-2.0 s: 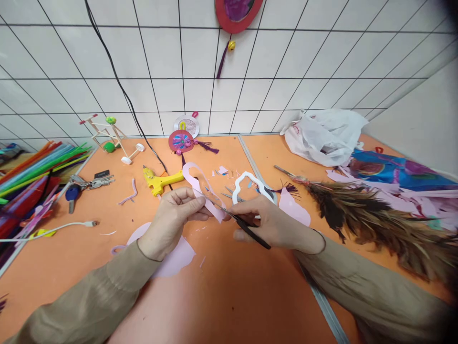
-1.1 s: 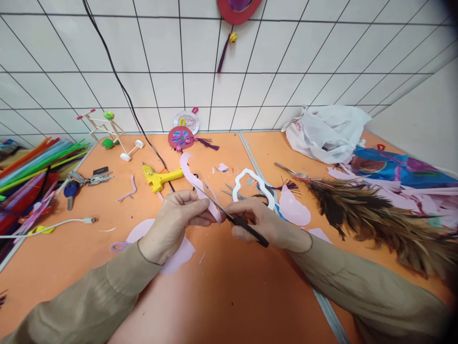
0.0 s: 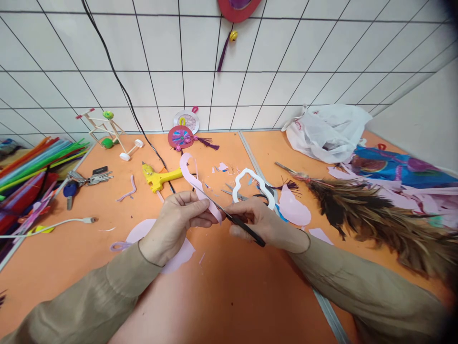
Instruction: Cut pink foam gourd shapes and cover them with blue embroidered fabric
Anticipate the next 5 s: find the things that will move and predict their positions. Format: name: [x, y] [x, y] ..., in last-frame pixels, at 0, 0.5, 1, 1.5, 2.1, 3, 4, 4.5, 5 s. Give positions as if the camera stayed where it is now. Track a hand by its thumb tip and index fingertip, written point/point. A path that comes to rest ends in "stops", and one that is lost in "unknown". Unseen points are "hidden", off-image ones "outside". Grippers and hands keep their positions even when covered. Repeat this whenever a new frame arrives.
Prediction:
pink foam gourd outline: [200, 187] [199, 192] [201, 189] [196, 187] [207, 194] [196, 179] [207, 170] stops
black-handled scissors: [231, 218] [232, 217] [233, 212] [233, 214] [247, 185] [231, 205] [228, 211] stops
left hand: [216, 199]/[216, 213] [216, 195]/[214, 209] [213, 193]/[208, 198] [211, 192]/[201, 193] [213, 197]/[205, 200] [204, 188]/[201, 192] [210, 196]/[214, 199] [212, 196]/[212, 203] [211, 195]/[212, 205]
right hand: [224, 233]/[230, 234] [225, 233]/[229, 231] [225, 230]/[225, 224] [226, 231]/[225, 225] [233, 193]/[236, 188] [230, 223]/[229, 215] [223, 227]/[242, 223] [223, 225]/[244, 224] [223, 223]/[244, 223]

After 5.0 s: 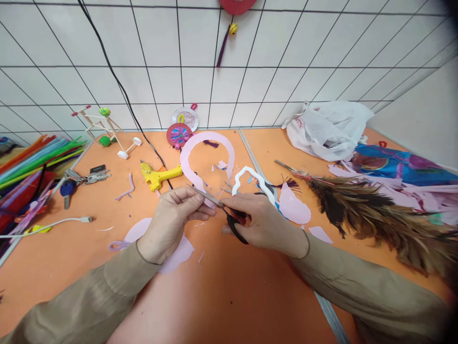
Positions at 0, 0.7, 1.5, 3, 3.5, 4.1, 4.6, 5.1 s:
pink foam gourd outline: [207, 168] [206, 169] [205, 170] [205, 188] [191, 179] [184, 174] [188, 174] [201, 170]
black-handled scissors: [228, 209] [227, 209] [229, 209] [231, 201] [256, 199] [227, 213] [235, 186] [220, 188]
left hand: [210, 194]/[211, 204] [211, 194]/[213, 203] [211, 192]/[210, 202] [217, 200]/[212, 207] [201, 183]/[196, 187] [196, 179]/[192, 182] [204, 190]/[199, 179] [210, 199]/[207, 187]
right hand: [222, 222]/[243, 222] [221, 222]/[243, 222] [223, 226]/[225, 219] [218, 217]/[211, 199] [237, 225]/[234, 195] [223, 231]/[211, 220] [220, 196]/[211, 166] [217, 197]/[199, 172]

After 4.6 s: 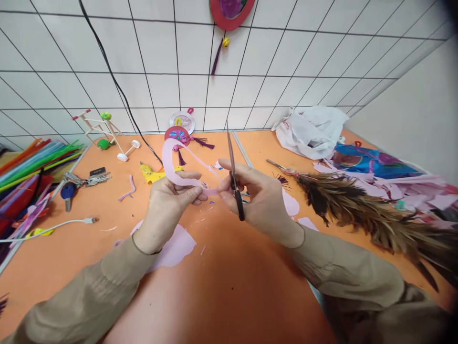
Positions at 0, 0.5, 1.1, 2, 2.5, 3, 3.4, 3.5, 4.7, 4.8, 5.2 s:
pink foam gourd outline: [192, 172] [203, 169] [202, 175] [191, 170] [195, 179] [195, 181] [196, 181] [195, 181] [201, 180] stops
black-handled scissors: [235, 182] [221, 184] [235, 175] [216, 203] [216, 206] stops
left hand: [207, 186]/[201, 177] [212, 195]/[209, 184] [210, 191]/[205, 177] [200, 181]/[194, 178] [199, 185]/[190, 165] [197, 186]/[187, 156] [197, 185]/[184, 157] [197, 184]/[183, 157] [203, 191]/[195, 161] [203, 190]/[193, 159] [204, 189]/[187, 158]
right hand: [221, 191]/[213, 164] [218, 193]/[202, 170] [216, 188]/[212, 166] [206, 224]/[201, 209] [205, 225]/[201, 211] [211, 226]/[203, 216] [207, 227]/[203, 217] [207, 227]/[203, 217] [216, 220]/[204, 215] [217, 221]/[205, 215] [212, 223]/[205, 216]

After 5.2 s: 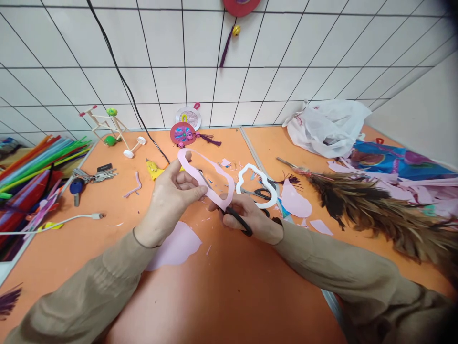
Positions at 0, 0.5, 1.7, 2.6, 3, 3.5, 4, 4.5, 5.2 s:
pink foam gourd outline: [206, 180] [205, 178] [207, 177] [206, 174] [215, 183] [215, 183] [211, 184] stops
left hand: [210, 188]/[193, 154] [210, 186]/[196, 156] [214, 188]/[209, 189] [205, 178]/[198, 180] [215, 188]/[207, 187] [215, 188]/[209, 190] [216, 188]/[210, 191] [216, 189]/[210, 188] [214, 191]/[209, 190]

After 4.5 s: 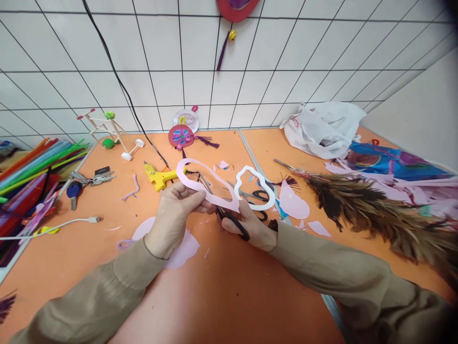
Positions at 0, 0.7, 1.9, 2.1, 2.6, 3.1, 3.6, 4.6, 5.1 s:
left hand: [213, 192]/[207, 191] [211, 194]/[207, 193] [210, 192]/[203, 191] [210, 192]/[203, 189] [209, 192]/[203, 189] [208, 190]/[203, 190] [206, 188]/[206, 194] [208, 189]/[207, 195] [206, 185]/[205, 192]

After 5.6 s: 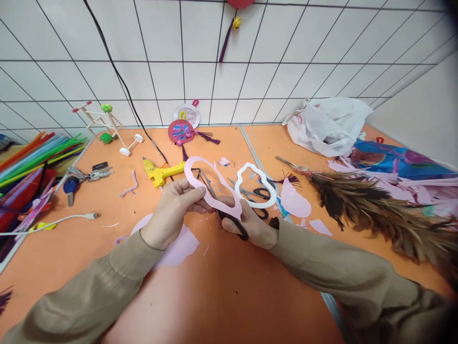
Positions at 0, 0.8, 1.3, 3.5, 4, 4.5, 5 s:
left hand: [212, 186]/[209, 193] [214, 191]/[212, 198] [213, 191]/[212, 196] [194, 173]/[187, 182] [212, 185]/[205, 190] [211, 187]/[204, 193] [209, 189]/[202, 193]

